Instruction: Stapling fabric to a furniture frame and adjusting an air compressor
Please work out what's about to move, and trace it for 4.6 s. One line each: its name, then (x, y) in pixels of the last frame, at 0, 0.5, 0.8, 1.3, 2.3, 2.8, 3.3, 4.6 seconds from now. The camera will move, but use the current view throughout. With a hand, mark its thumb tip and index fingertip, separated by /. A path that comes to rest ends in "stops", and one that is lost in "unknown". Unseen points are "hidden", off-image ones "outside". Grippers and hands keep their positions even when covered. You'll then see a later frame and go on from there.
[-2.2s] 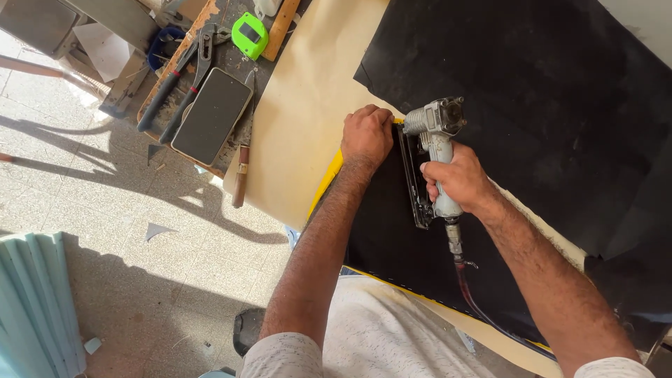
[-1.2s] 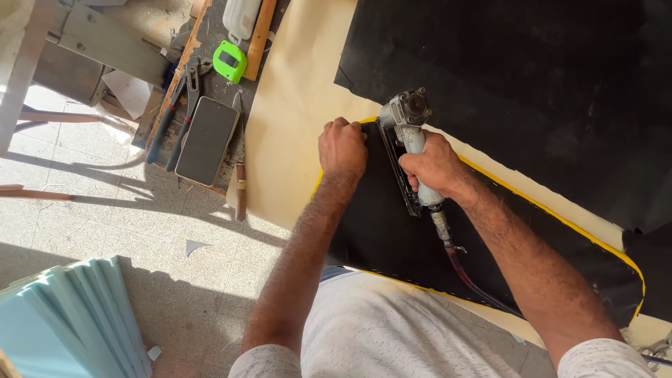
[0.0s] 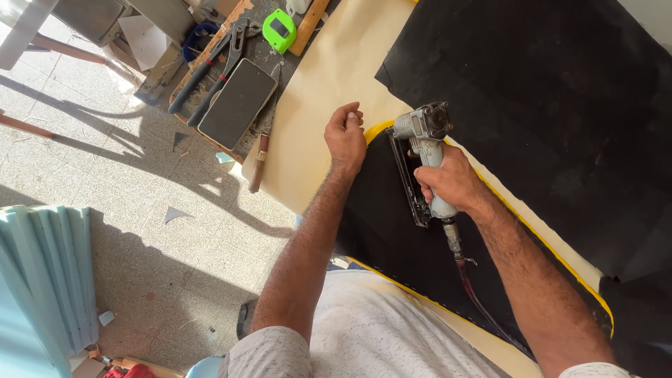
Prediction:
pneumatic staple gun: (426, 158) (447, 234) (469, 250) (479, 203) (451, 170) (470, 192) (485, 231) (500, 264)
black upholstered pad with yellow trim: (457, 242) (499, 237) (516, 247) (527, 249) (500, 242) (513, 246) (496, 246) (472, 264)
left hand: (350, 116)/(359, 106) (400, 131)/(402, 122) (431, 139)/(434, 133) (437, 138)/(438, 128) (427, 125)/(431, 125) (427, 124)/(432, 123) (426, 118)/(433, 120) (336, 235)/(338, 230)
right hand: (417, 181)/(419, 176) (438, 248)/(441, 255) (456, 262)/(460, 267) (461, 199)/(462, 203) (432, 169)/(437, 166) (452, 187)/(454, 189) (470, 238)/(493, 237) (334, 263)/(353, 239)

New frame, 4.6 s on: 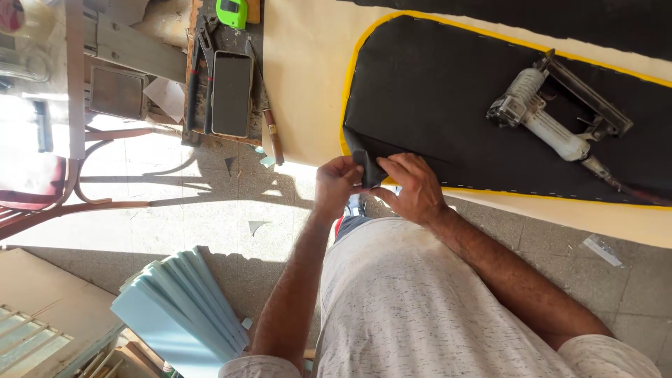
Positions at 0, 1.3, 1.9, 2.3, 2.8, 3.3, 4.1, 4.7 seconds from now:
pneumatic staple gun: (551, 110) (551, 110) (534, 109) (476, 88) (369, 134) (374, 135) (422, 107) (422, 107)
black upholstered pad with yellow trim: (499, 121) (488, 122) (466, 113) (451, 129) (445, 135) (449, 142) (452, 123) (452, 124)
left hand: (363, 167)/(364, 163) (365, 156)/(348, 159) (358, 150)/(342, 145) (345, 153)/(352, 159) (349, 162)/(350, 170) (354, 180)/(353, 178) (369, 168)/(353, 171) (359, 167)/(360, 172)
right hand: (369, 191)/(375, 160) (376, 174)/(372, 177) (526, 145)/(552, 88) (487, 109)/(500, 95) (381, 131)/(394, 126) (390, 131)/(402, 126) (381, 180)/(379, 169) (372, 168)/(377, 172)

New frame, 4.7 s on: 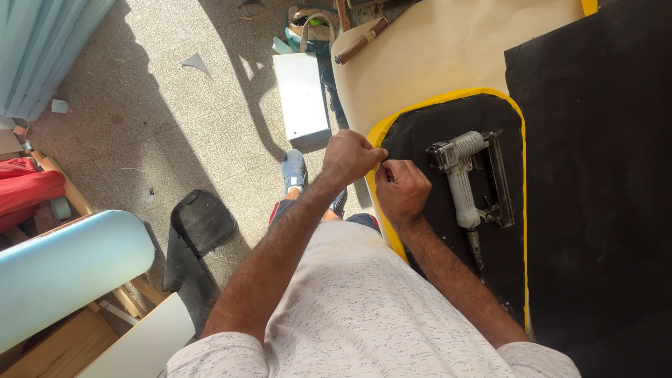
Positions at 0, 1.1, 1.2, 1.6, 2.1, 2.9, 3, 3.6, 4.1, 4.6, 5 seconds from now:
pneumatic staple gun: (471, 178) (480, 173) (455, 173) (427, 162) (434, 164) (448, 176) (442, 183) (435, 185) (436, 170) (441, 190) (434, 200)
left hand: (383, 151)/(374, 154) (371, 160)/(364, 159) (371, 162)/(364, 160) (373, 163)/(368, 158) (360, 175)/(362, 168) (379, 174)/(382, 174) (379, 174)/(375, 174) (378, 179)/(368, 169) (364, 183)/(366, 167) stops
right hand: (384, 163)/(385, 170) (476, 192)/(478, 179) (457, 190)/(463, 187) (434, 178)/(439, 172) (446, 180)/(445, 172) (456, 195)/(454, 183) (447, 200)/(445, 190) (444, 197)/(426, 181) (444, 186)/(432, 170) (449, 207)/(433, 190) (447, 216)/(434, 196)

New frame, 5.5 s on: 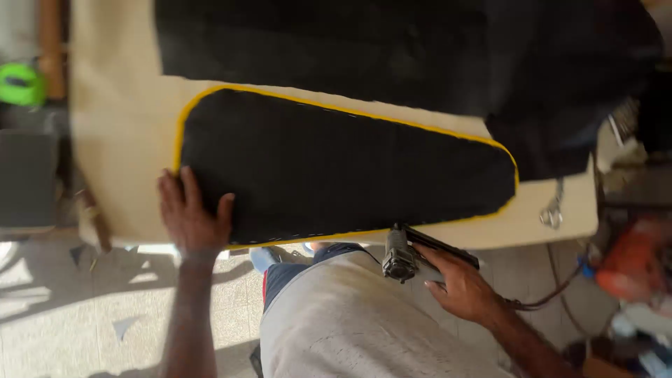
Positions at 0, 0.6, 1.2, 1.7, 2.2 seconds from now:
pneumatic staple gun: (420, 260) (517, 219) (517, 212) stops
black upholstered pad with yellow trim: (336, 168) (342, 177) (377, 174) (385, 244) (381, 201)
left hand: (229, 195)/(184, 168) (223, 175)/(181, 164) (199, 173)/(203, 202) (119, 333)/(166, 309) (92, 235)/(131, 227)
right hand: (428, 283)/(416, 242) (523, 217)/(546, 203) (522, 160)/(513, 183) unknown

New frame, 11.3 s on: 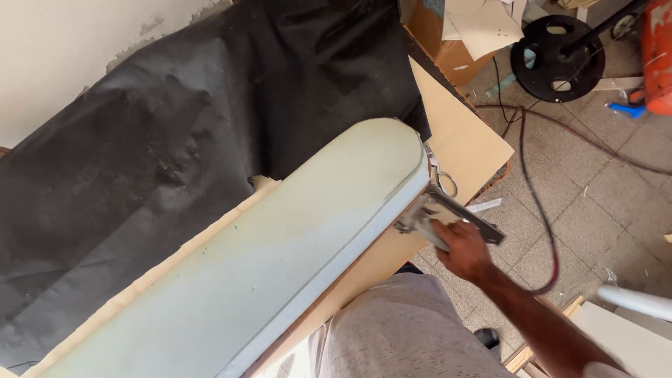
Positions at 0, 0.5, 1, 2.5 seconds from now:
pneumatic staple gun: (439, 223) (491, 114) (482, 78) (482, 78)
long pale blue foam-padded board: hidden hidden (246, 284) (263, 258)
metal scissors: (440, 174) (440, 174) (440, 174) (374, 66)
right hand: (436, 248)/(431, 225) (451, 166)/(462, 144) (409, 164)/(419, 151) (398, 86)/(396, 61)

